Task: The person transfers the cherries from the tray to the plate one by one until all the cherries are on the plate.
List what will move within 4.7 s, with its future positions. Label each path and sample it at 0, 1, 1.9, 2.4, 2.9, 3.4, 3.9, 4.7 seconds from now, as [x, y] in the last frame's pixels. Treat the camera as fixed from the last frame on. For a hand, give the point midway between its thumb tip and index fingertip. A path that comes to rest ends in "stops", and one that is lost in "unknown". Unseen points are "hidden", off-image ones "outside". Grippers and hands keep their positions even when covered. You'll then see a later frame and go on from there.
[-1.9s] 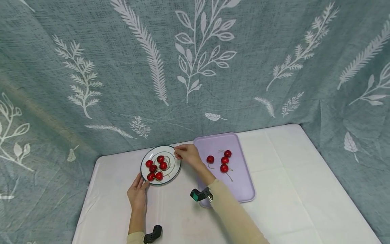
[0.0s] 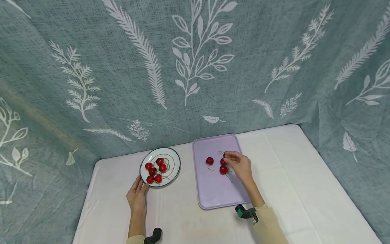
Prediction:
red cherry with stem: [223, 162] [223, 162] [226, 158] [222, 158] [211, 161] [201, 167] [185, 172] [174, 173]
right hand: [216, 155] [218, 166] [223, 161] [218, 161] [209, 163] [199, 169] [184, 173] [172, 172]

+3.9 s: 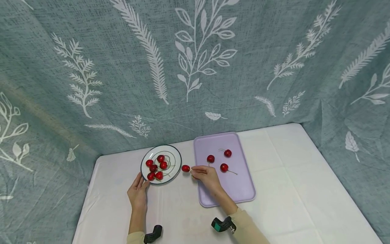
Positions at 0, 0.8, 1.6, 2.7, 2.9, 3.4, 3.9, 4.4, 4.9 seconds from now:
red cherry with stem: [186, 168] [174, 168] [167, 169] stops
right hand: [185, 169] [172, 168] [167, 167] [167, 166] [166, 165] [177, 160] [187, 156] [209, 154] [219, 159]

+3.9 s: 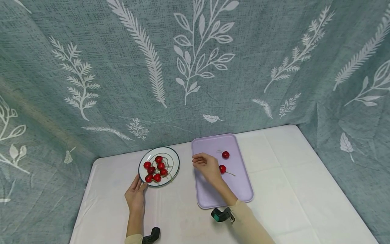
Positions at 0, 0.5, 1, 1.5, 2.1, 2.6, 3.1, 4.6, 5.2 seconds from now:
red cherry with stem: [222, 169] [222, 169] [222, 169] [222, 169] [222, 169] [222, 170] [226, 166] [212, 171] [197, 170]
right hand: [186, 159] [208, 157] [218, 162] [220, 169] [221, 170] [223, 170] [224, 171] [210, 176] [196, 177]

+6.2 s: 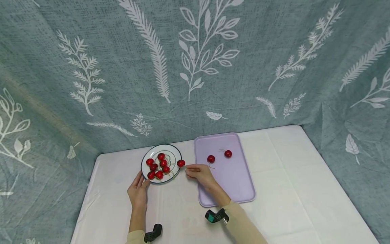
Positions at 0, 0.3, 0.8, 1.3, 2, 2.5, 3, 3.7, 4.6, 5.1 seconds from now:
red cherry with stem: [181, 163] [172, 161] [172, 160] [158, 168] stops
right hand: [179, 168] [171, 165] [169, 163] [162, 165] [163, 164] [169, 155] [186, 145] [211, 142] [211, 147] [212, 150]

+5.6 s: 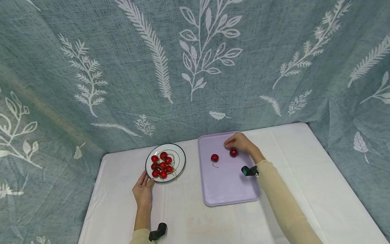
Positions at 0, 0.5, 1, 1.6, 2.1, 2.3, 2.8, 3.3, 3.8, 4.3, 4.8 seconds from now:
dark red cherry with stem: [233, 152] [230, 150] [227, 144] [217, 145] [209, 146] [205, 147] [192, 147] [182, 147] [175, 152] [172, 153] [170, 154]
right hand: [217, 145] [222, 139] [222, 136] [214, 139] [206, 140] [202, 140] [190, 142] [182, 142] [175, 147] [171, 149] [169, 152]

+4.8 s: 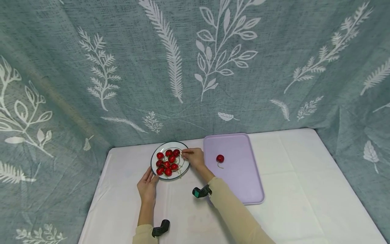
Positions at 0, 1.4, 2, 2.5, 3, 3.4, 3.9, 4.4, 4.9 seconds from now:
right hand: [175, 152] [177, 149] [183, 152] [199, 158] [212, 160] [210, 162] [211, 162] [214, 167] [211, 162]

